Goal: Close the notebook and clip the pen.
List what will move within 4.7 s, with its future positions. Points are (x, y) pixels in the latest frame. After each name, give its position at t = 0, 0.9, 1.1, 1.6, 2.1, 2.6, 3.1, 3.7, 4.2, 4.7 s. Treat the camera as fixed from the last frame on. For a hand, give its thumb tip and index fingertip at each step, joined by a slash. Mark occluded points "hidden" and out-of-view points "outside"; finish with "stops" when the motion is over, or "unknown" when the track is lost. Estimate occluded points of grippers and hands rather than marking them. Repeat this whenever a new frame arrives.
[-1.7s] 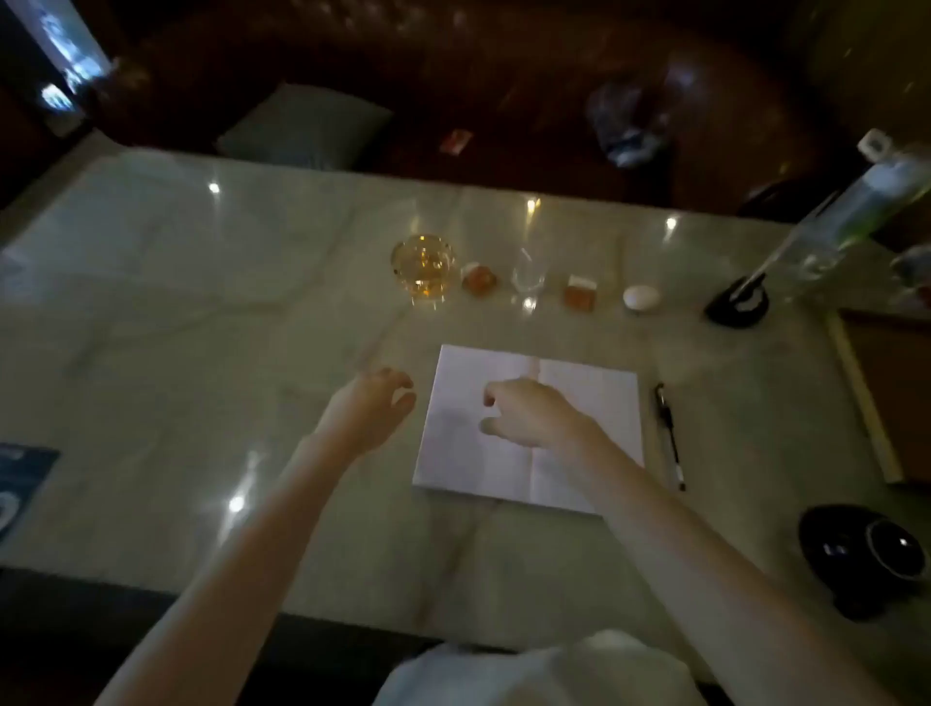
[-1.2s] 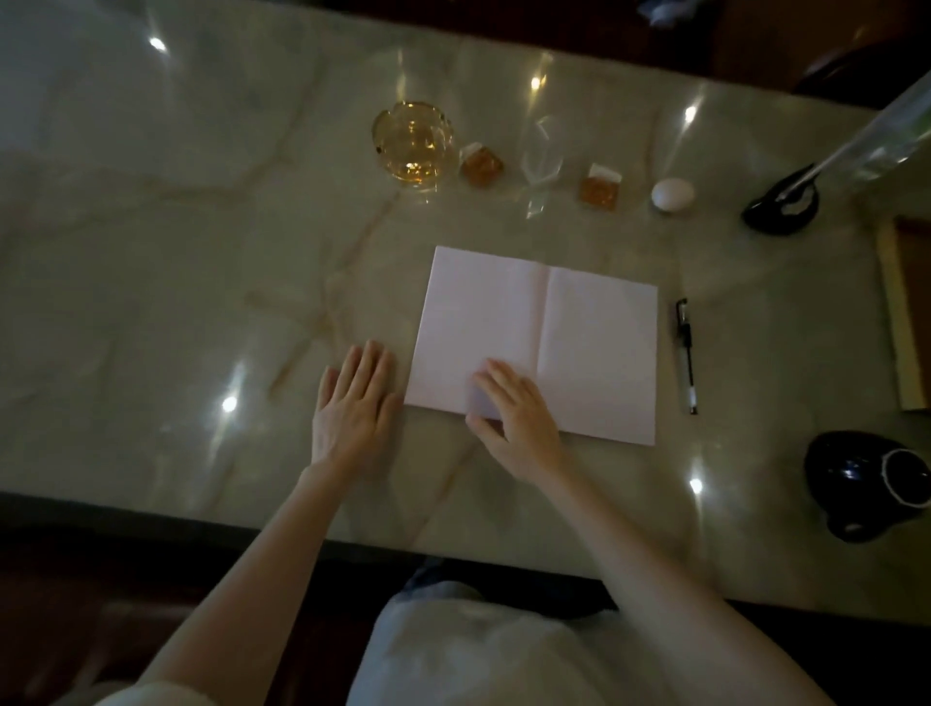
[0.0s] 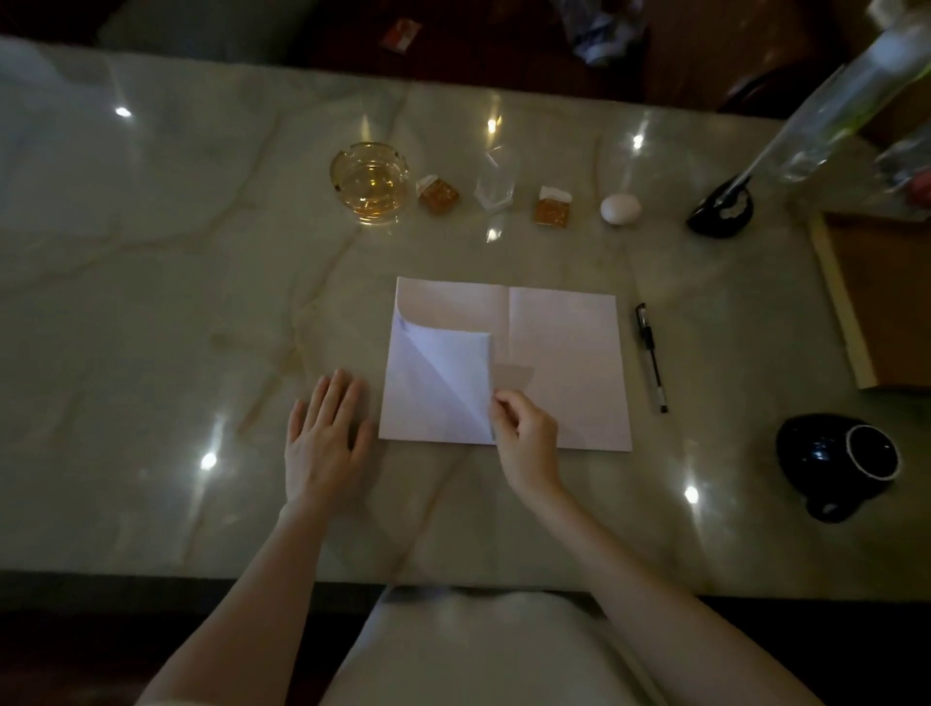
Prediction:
red and white notebook: (506, 365) (521, 361) (527, 358) (598, 357) (599, 346) (584, 362) stops
black pen: (652, 357) (652, 357) (652, 357) (652, 357) (652, 357) (652, 357) (652, 357) (649, 343) (663, 261) (573, 238)
left hand: (367, 417)/(352, 378) (432, 427)/(391, 390) (448, 412)/(403, 368) (561, 388)/(554, 320) (657, 407)/(645, 351) (651, 436)/(621, 380) (612, 318)/(592, 299) (555, 289)/(538, 281) (556, 286)/(541, 276) (562, 278)/(546, 270)
right hand: (494, 401)/(487, 405) (585, 427)/(596, 417) (592, 429)/(595, 420) (639, 441)/(639, 443) (696, 400)/(695, 393) (666, 355)/(665, 352) (657, 317)/(654, 307) (647, 304)/(655, 294) (676, 227)/(686, 219) (580, 214)/(593, 201)

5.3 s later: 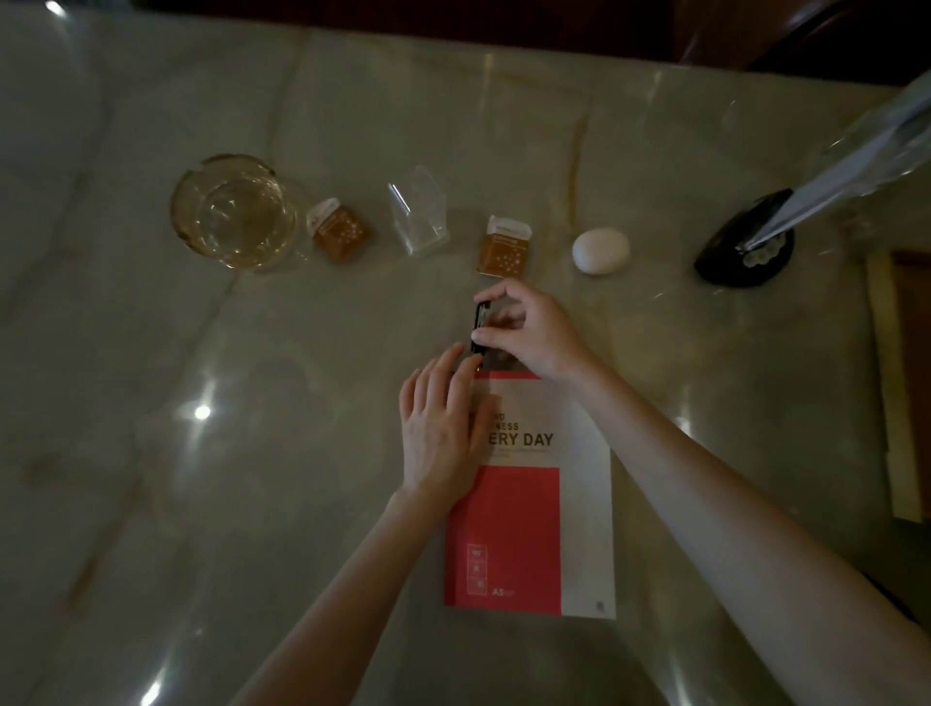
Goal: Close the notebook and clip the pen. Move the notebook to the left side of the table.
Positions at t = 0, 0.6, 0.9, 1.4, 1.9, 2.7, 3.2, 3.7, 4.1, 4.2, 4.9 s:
red and white notebook: (529, 491) (529, 491) (529, 491) (529, 491) (529, 491) (529, 491) (527, 501) (521, 509) (474, 506) (446, 499) outside
black pen: (479, 338) (482, 360) (473, 367) (467, 372) (478, 366) (478, 366) (482, 367) (472, 376) (418, 348) (380, 336) outside
left hand: (486, 390)/(470, 356) (512, 467)/(456, 404) (511, 468)/(455, 405) (513, 466)/(461, 405) (510, 469)/(469, 398) (476, 589)/(429, 507) (475, 567)/(464, 525) (466, 590)/(466, 524) (413, 608)/(412, 530) (381, 624)/(379, 521) outside
right hand: (468, 335)/(474, 304) (471, 360)/(477, 336) (463, 367)/(465, 347) (461, 373)/(463, 361) (544, 399)/(539, 375) (573, 614)/(598, 528) (563, 586)/(597, 525) (587, 575)/(598, 542) (543, 573)/(547, 552) (522, 568)/(528, 543) (66, 555)/(83, 533)

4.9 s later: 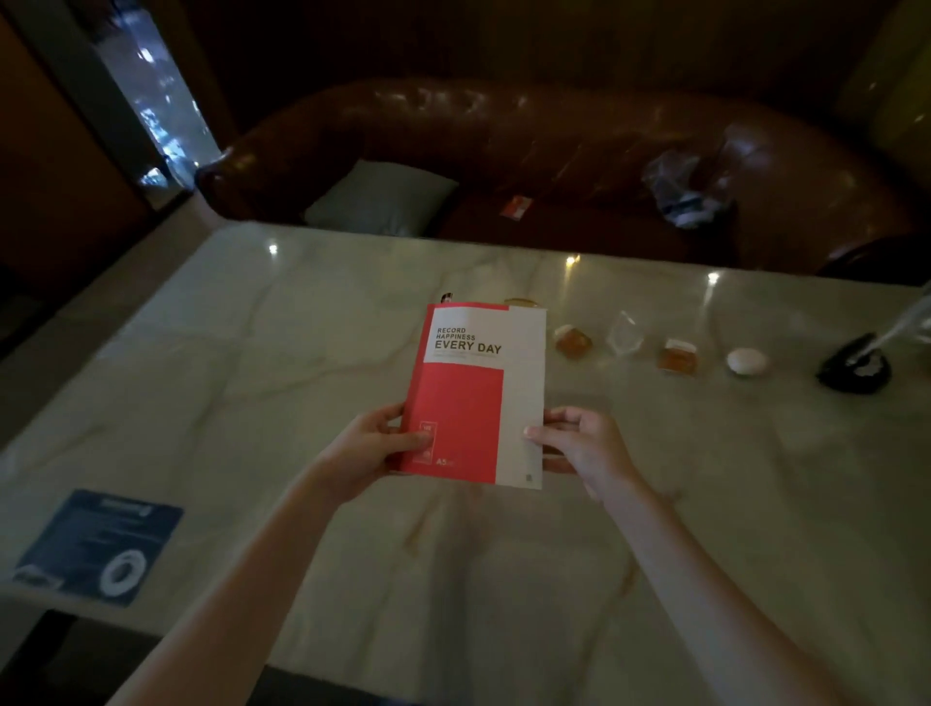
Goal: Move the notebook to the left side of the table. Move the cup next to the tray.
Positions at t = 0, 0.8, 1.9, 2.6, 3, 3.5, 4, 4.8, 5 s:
red and white notebook: (476, 393) (267, 374) (115, 352) (134, 364) stops
black pen: (445, 298) (249, 292) (129, 290) (149, 306) stops
left hand: (432, 445)/(433, 409) (215, 418)/(224, 394) (53, 383)/(64, 364) (80, 384)/(83, 370) (76, 383)/(73, 366) (72, 385)/(69, 356) (114, 330)/(130, 313) (382, 366)/(388, 321) (441, 387)/(448, 341)
right hand: (525, 435)/(531, 426) (307, 398)/(313, 389) (120, 373)/(142, 367) (134, 385)/(135, 382) (139, 389)/(148, 378) (140, 410)/(147, 388) (147, 338)/(170, 328) (444, 371)/(459, 340) (516, 399)/(524, 367)

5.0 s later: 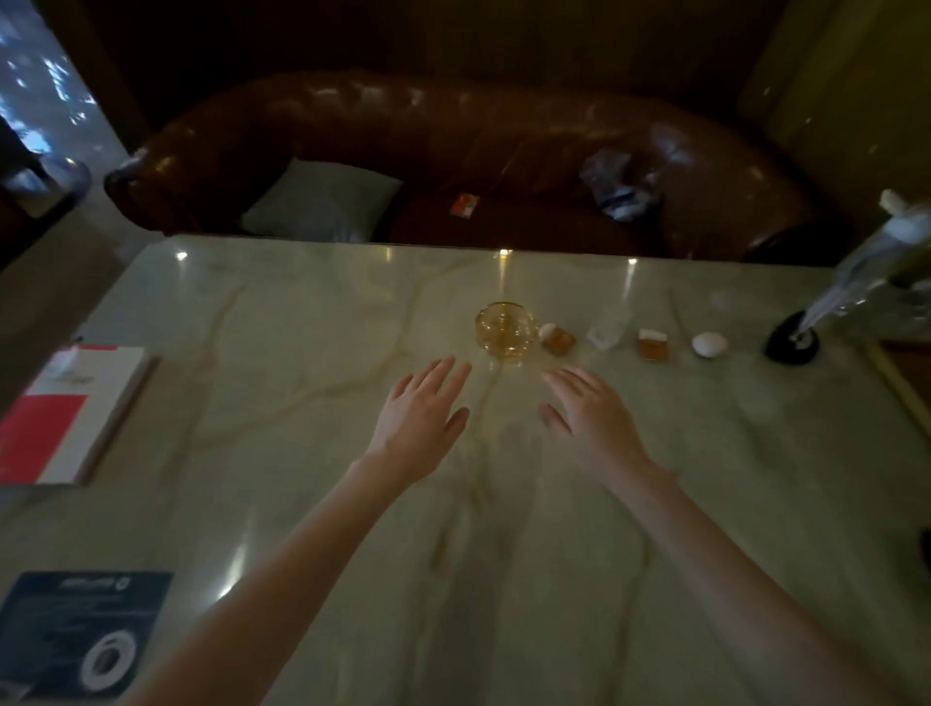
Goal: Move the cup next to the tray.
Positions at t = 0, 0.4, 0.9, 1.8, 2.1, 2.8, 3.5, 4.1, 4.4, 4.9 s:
black cup with white interior: (925, 550) (925, 550) (925, 550) (925, 550) (925, 550) (925, 550) outside outside outside outside
left hand: (466, 404)/(467, 356) (540, 399)/(540, 360) (662, 408)/(663, 366) (910, 517)/(881, 469) (930, 556)/(869, 507) (912, 567)/(856, 518) (894, 565)/(859, 520) (903, 572)/(864, 519) (905, 571)/(864, 520) (928, 580)/(861, 519)
right hand: (543, 408)/(543, 375) (615, 420)/(614, 395) (741, 438)/(739, 413) outside outside outside outside outside outside outside

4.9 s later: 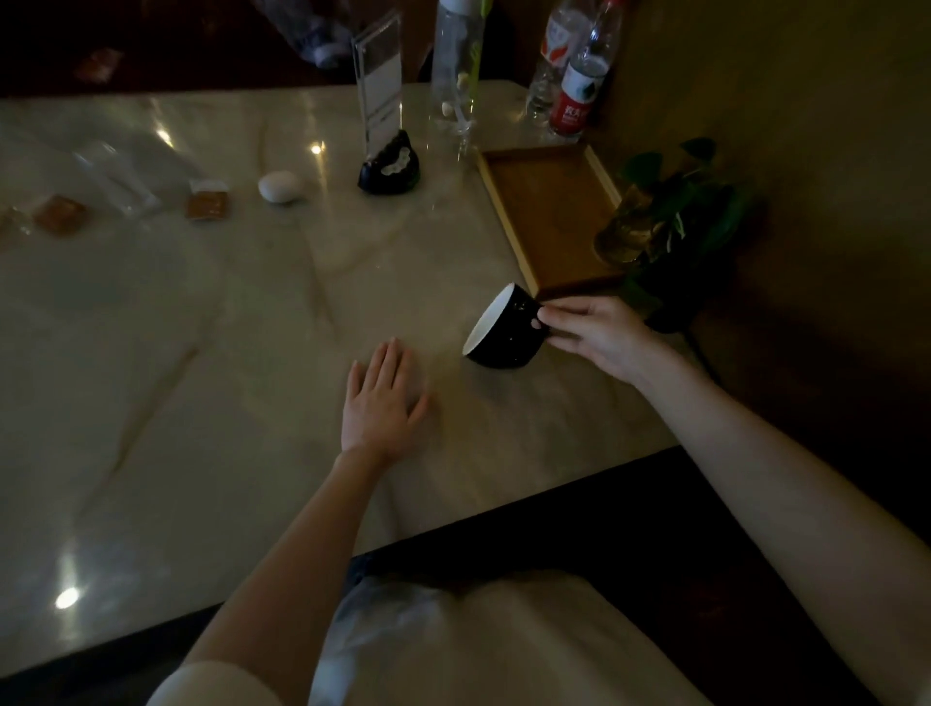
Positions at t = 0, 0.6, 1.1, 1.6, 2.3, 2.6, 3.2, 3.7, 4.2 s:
black cup with white interior: (505, 328) (502, 337) (511, 358) (513, 361) (513, 362) (521, 352) (536, 327) (552, 312) (558, 308)
left hand: (428, 392)/(403, 347) (429, 390)/(404, 348) (430, 390)/(403, 346) (430, 389)/(403, 345) (458, 367)/(436, 323) (463, 366)/(445, 325) (487, 324)/(473, 289) stops
right hand: (538, 319)/(533, 311) (531, 381)/(525, 368) (521, 435)/(523, 415) (515, 442)/(515, 427) (512, 412)/(513, 415) (548, 397)/(553, 402) (582, 322)/(582, 326) (593, 297)/(601, 298) (598, 292)/(604, 295)

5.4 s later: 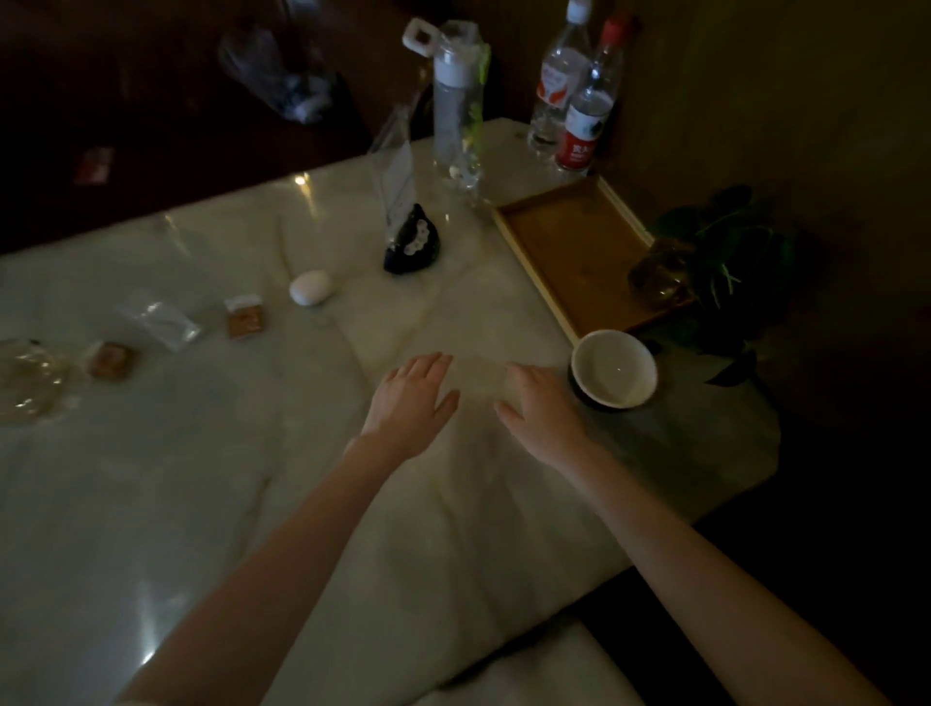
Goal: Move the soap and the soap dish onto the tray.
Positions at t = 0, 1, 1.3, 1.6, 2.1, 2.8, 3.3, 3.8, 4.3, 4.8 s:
white oval soap: (310, 288) (310, 288) (315, 284) (314, 286) (330, 246) (491, 199) (534, 215) stops
black stand with clear acrylic sign: (410, 242) (408, 239) (410, 242) (412, 246) (409, 231) (563, 173) (593, 190) (588, 205) stops
left hand: (458, 387)/(449, 347) (320, 309)/(296, 280) (321, 306)/(299, 282) (323, 304)/(303, 285) (339, 261)/(316, 241) (497, 212)/(475, 190) (539, 232)/(523, 220) (548, 222)/(522, 218) (541, 230)/(515, 216) (505, 261)/(476, 246)
right hand: (493, 396)/(504, 362) (375, 265)/(431, 216) (379, 268)/(425, 225) (382, 272)/(433, 227) (375, 261)/(420, 210) (527, 203)/(582, 155) (562, 206)/(619, 178) (560, 220)/(605, 193) (557, 220)/(607, 193) (571, 230)/(604, 200)

